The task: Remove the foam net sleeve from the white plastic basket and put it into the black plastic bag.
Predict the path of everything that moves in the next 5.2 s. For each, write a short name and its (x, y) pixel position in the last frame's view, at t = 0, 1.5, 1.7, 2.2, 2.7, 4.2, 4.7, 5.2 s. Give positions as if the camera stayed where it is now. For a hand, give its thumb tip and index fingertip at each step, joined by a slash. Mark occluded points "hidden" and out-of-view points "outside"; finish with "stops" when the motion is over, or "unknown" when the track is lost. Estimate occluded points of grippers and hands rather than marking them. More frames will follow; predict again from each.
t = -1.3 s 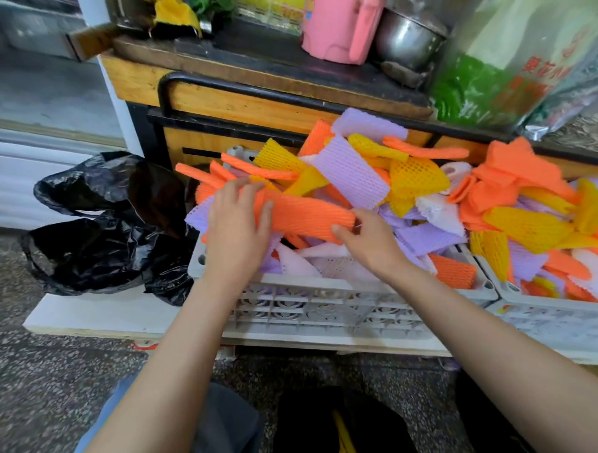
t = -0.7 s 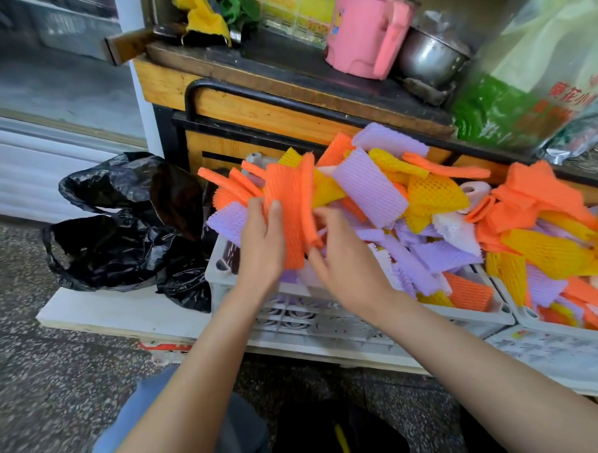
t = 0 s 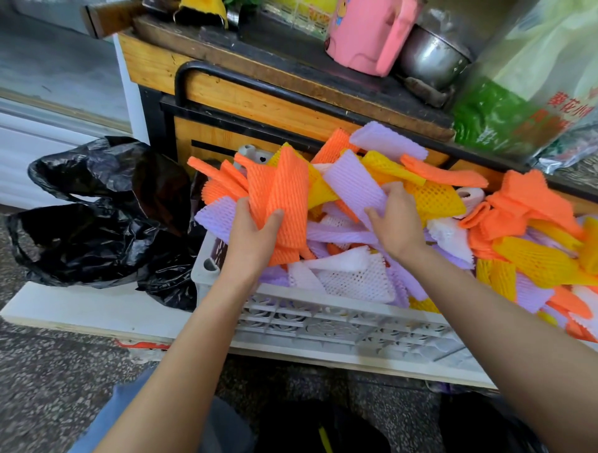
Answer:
bunch of orange, purple and yellow foam sleeves: (278, 205) (336, 204) (354, 216) outside outside (417, 444) (391, 440) outside
black plastic bag: (322, 430) (322, 430) (322, 430) (322, 430) (322, 430) outside outside outside
left hand: (279, 206)/(270, 197) (318, 214)/(301, 205) (327, 223)/(306, 211) (521, 285)/(496, 245) outside/(545, 438) (320, 438)/(324, 441) (321, 436)/(324, 438) (346, 409)/(351, 398)
right hand: (367, 207)/(380, 188) (416, 176)/(427, 161) (429, 200)/(435, 179) (524, 291)/(529, 291) (523, 437)/(544, 405) outside/(428, 446) outside/(384, 417) (400, 401)/(397, 381)

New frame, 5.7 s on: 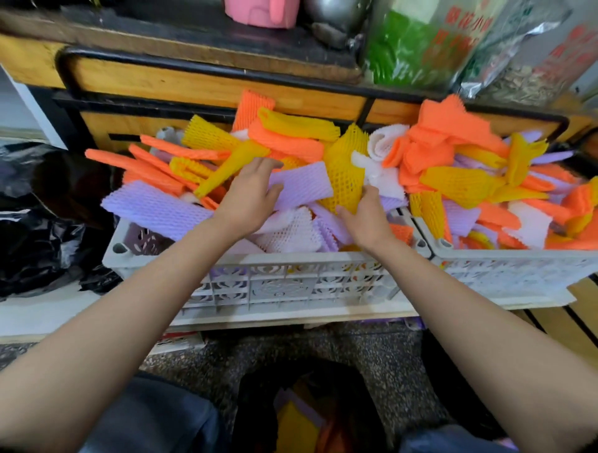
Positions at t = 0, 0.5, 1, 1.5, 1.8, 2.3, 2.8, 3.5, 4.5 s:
bunch of purple, yellow and white foam sleeves: (299, 186) (269, 152) (209, 170) (194, 183) (197, 189) (235, 201) (527, 323) (421, 391) (361, 371)
black plastic bag: (308, 407) (308, 407) (308, 407) (308, 407) (308, 407) (308, 407) (308, 407) (308, 407) (324, 417)
left hand: (278, 183)/(277, 163) (268, 174)/(262, 173) (243, 189)/(238, 181) (243, 194)/(234, 189) (241, 196)/(229, 195) (248, 207)/(234, 200) (410, 289)/(381, 251) (403, 436)/(403, 389) (261, 393)/(265, 397)
right hand: (339, 206)/(359, 188) (337, 186)/(348, 174) (304, 223)/(289, 204) (276, 226)/(306, 205) (314, 228)/(328, 212) (398, 184)/(413, 169) (429, 305)/(457, 264) (392, 391)/(414, 383) (355, 381)/(379, 359)

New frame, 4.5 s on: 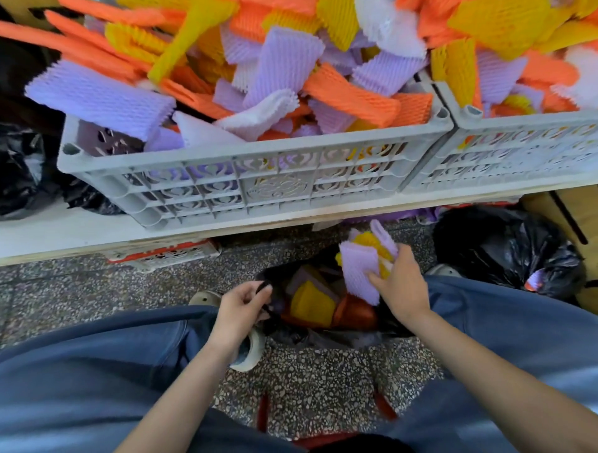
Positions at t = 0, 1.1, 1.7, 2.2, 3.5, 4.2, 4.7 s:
bunch of purple, yellow and white foam sleeves: (366, 262) (350, 285) (333, 302) stops
bunch of purple and orange foam sleeves: (282, 67) (282, 67) (282, 67) (270, 85) (228, 78) (231, 78) (244, 67)
black plastic bag: (332, 304) (329, 292) (269, 276) stops
left hand: (268, 288)/(273, 291) (267, 274)/(269, 268) (228, 212)/(235, 200) (165, 135)/(135, 84) (229, 79)/(200, 60) (225, 67)/(208, 63) (265, 88)/(227, 56)
right hand: (362, 272)/(386, 251) (356, 281)/(367, 260) (320, 198)/(314, 172) (280, 125)/(284, 35) (339, 121)/(369, 58) (300, 67)/(315, 8) (235, 119)/(248, 119)

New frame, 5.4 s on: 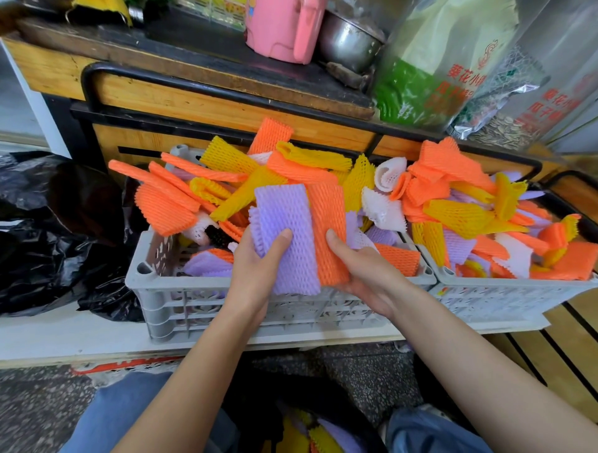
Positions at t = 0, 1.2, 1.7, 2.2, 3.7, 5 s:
bunch of purple and orange foam sleeves: (299, 237) (406, 326) (355, 415) (317, 432) (293, 403) (293, 403)
bunch of yellow, orange and white foam sleeves: hidden hidden hidden hidden (253, 194) (259, 156)
black plastic bag: (304, 416) (304, 416) outside (323, 438) (288, 380) (288, 380)
left hand: (287, 231)/(284, 217) (385, 343)/(392, 331) (277, 427)/(262, 390) (269, 406)/(268, 409) (299, 373)/(297, 353) (260, 167)/(263, 162)
right hand: (323, 234)/(315, 238) (380, 396)/(406, 342) (360, 442)/(377, 416) (335, 432)/(346, 406) (331, 367)/(325, 358) (310, 176)/(314, 158)

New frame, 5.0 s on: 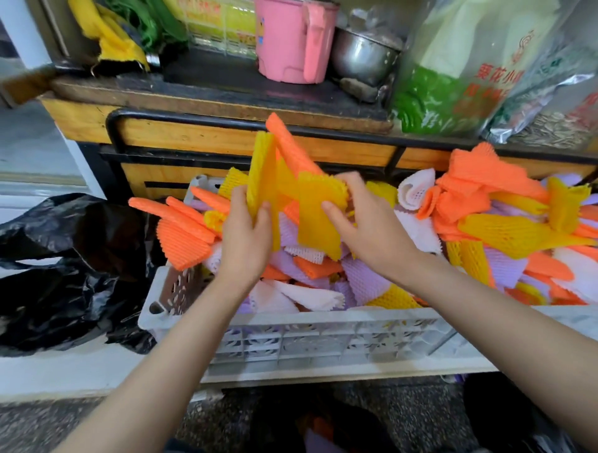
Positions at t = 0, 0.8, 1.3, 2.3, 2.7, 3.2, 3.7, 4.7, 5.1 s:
bunch of yellow, orange and white foam sleeves: (266, 187) (242, 236) (214, 238) (255, 232) (297, 229) (279, 209) (272, 211) (340, 271) (473, 378)
left hand: (267, 198)/(270, 192) (238, 220)/(242, 214) (227, 230)/(201, 217) (266, 234)/(240, 224) (308, 229)/(283, 220) (293, 221)/(254, 205) (299, 228)/(245, 197) (345, 285)/(294, 234) (450, 375)/(420, 325)
right hand: (320, 205)/(324, 184) (296, 221)/(313, 228) (292, 195)/(305, 166) (294, 255)/(284, 240) (390, 242)/(411, 212) (383, 189)/(390, 187) (322, 196)/(309, 202) (387, 303)/(377, 271) outside/(459, 351)

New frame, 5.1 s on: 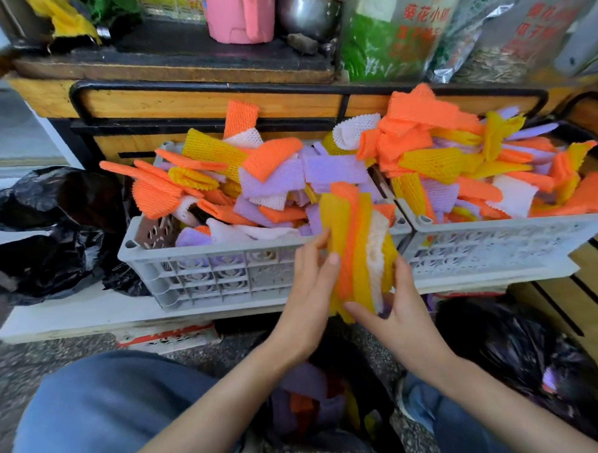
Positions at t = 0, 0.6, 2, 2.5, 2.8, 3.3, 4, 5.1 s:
bunch of yellow, orange and white foam sleeves: (355, 250) (325, 369) (288, 343) (281, 369) (282, 357) (282, 357) (282, 357) hidden
orange foam net sleeve: hidden (228, 214) (228, 214) (228, 214) (228, 214) (230, 220) (225, 181) (91, 189)
white foam net sleeve: (269, 233) (269, 233) (269, 233) (269, 233) (269, 233) (258, 234) (273, 181) (95, 193)
black plastic bag: (322, 392) (316, 396) (301, 356) (294, 354) (267, 344) stops
left hand: (342, 253)/(339, 233) (285, 382)/(267, 355) (251, 336)/(255, 337) (252, 345)/(252, 345) (250, 303)/(255, 295) (224, 220)/(224, 201) (190, 187)/(182, 187) (95, 192)/(89, 195)
right hand: (339, 308)/(370, 250) (323, 385)/(342, 348) (301, 359)/(309, 329) (285, 371)/(278, 359) (288, 293)/(285, 290) (258, 238)/(266, 227) (284, 178)/(288, 174) (194, 179)/(200, 160)

